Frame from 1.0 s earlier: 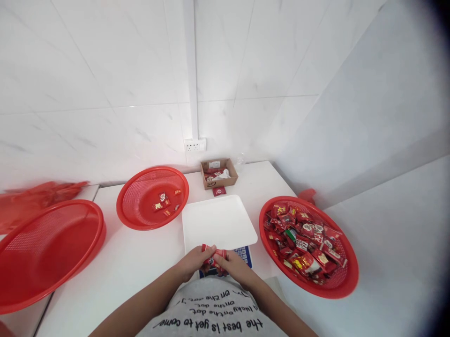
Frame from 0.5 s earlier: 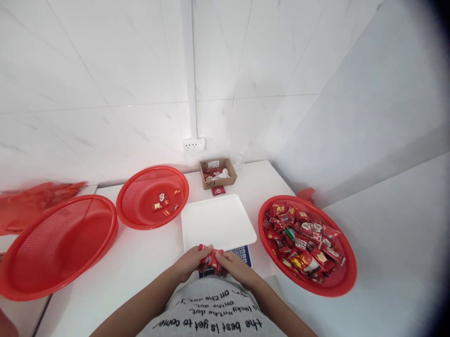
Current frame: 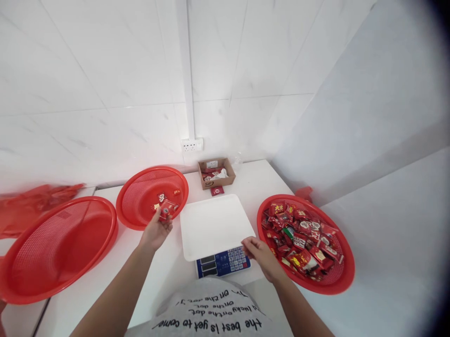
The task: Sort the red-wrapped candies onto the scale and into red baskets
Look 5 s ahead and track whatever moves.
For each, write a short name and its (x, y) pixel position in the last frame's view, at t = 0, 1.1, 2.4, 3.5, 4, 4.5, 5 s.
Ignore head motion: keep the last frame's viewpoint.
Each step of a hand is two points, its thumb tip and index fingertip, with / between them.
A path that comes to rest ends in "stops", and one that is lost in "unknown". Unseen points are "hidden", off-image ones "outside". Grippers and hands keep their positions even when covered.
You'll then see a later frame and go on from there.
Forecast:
red candy packet with white print: hidden hidden hidden (280, 222) (237, 246) (215, 238) (213, 226)
red candy packet: hidden hidden hidden (290, 224) (242, 236) (246, 237) (235, 225)
left hand: (162, 209)/(167, 214) (205, 230)/(206, 232) (231, 234)/(230, 236) (242, 240)/(240, 238) (237, 240)/(236, 234) (216, 235)/(212, 232) (213, 236)/(203, 223)
right hand: (243, 240)/(244, 248) (265, 241)/(259, 238) (270, 236)/(259, 230) (284, 224)/(286, 217) (241, 242)/(240, 235) (243, 236)/(245, 233) (238, 240)/(231, 226)

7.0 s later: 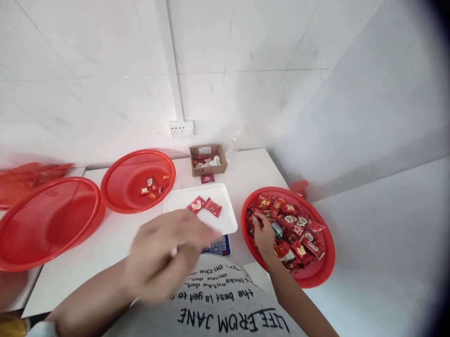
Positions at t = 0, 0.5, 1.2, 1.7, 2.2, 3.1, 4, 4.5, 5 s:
red candy packet: (213, 208) (213, 208) (213, 208) (213, 208) (213, 208) (213, 208) (213, 208) (214, 208) (201, 220)
small red candy packet: hidden (200, 224) (200, 224) (197, 221) (199, 220) (198, 217) (197, 212) hidden hidden
red and black candy packet: (256, 218) (211, 230) (208, 240) (213, 218) (213, 218) (213, 218) (211, 216) (213, 218) hidden
right hand: (256, 219)/(253, 214) (210, 234)/(209, 220) (209, 240)/(214, 250) (226, 224)/(224, 220) (248, 230)/(243, 225) (254, 225)/(250, 220) (218, 231)/(212, 220) (237, 226)/(239, 216) (237, 226)/(238, 217)

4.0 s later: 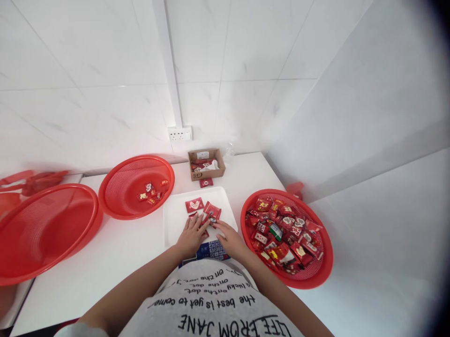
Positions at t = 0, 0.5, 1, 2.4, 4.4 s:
red candy packet: (212, 210) (213, 211) (201, 224) (204, 224) (202, 228)
red and black candy packet: (211, 220) (212, 222) hidden hidden (191, 227)
left hand: (205, 235)/(209, 220) (216, 224)/(215, 208) (201, 229)/(204, 215) (208, 221)/(202, 206) unknown
right hand: (218, 235)/(212, 224) (237, 229)/(238, 219) stops

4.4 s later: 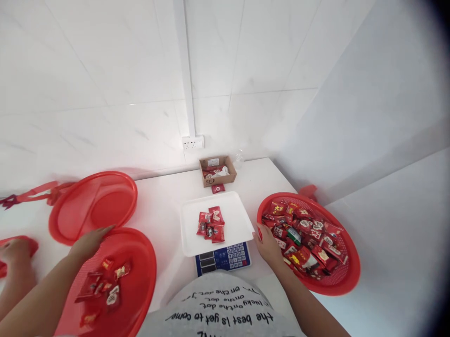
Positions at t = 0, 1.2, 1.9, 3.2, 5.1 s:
red candy packet: (218, 233) (218, 233) (218, 233) (216, 220) hidden
small red candy packet: (204, 218) (206, 217) (174, 204) (154, 182) (154, 182)

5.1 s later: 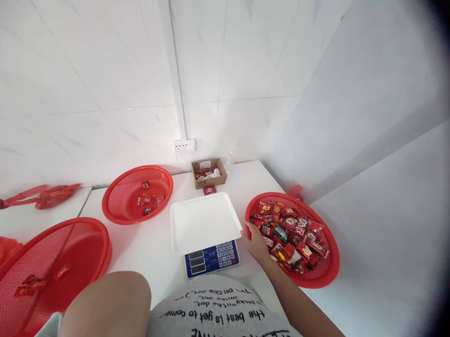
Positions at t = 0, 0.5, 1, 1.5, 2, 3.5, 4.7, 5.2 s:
red candy packet with gold label: hidden hidden hidden (280, 220) (243, 224) (216, 212) (216, 207) (216, 207)
red candy packet with white label: hidden hidden hidden hidden (248, 236) (216, 226) hidden (217, 220)
small red candy packet: hidden hidden hidden hidden (230, 231) (198, 223) (198, 223) hidden
right hand: (243, 230)/(243, 221) (257, 221)/(257, 214) (255, 234)/(250, 227) (273, 217)/(274, 217) (242, 219)/(240, 219) (220, 227)/(211, 218) (253, 232)/(249, 223) (262, 229)/(259, 225)

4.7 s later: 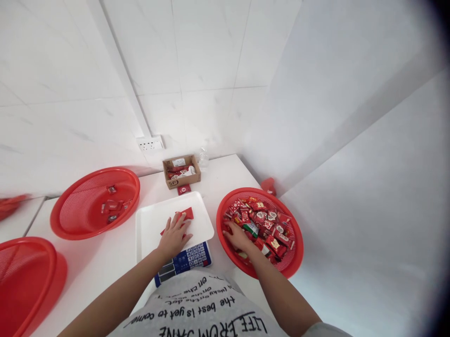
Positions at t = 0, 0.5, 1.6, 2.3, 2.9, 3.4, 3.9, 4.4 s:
red candy packet with white emblem: hidden hidden hidden hidden hidden (230, 219) (234, 215) (222, 213)
left hand: (189, 233)/(190, 222) (179, 234)/(177, 221) (177, 240)/(178, 230) (177, 244)/(178, 233) (179, 245)/(179, 233) (179, 246)/(180, 234) (172, 243)/(177, 233) (169, 231)/(172, 220)
right hand: (225, 232)/(222, 223) (232, 229)/(230, 224) (224, 231)/(224, 226) (226, 231)/(224, 220) (223, 226)/(222, 212) (231, 222)/(229, 214) (236, 218)/(234, 210) (228, 216)/(226, 206)

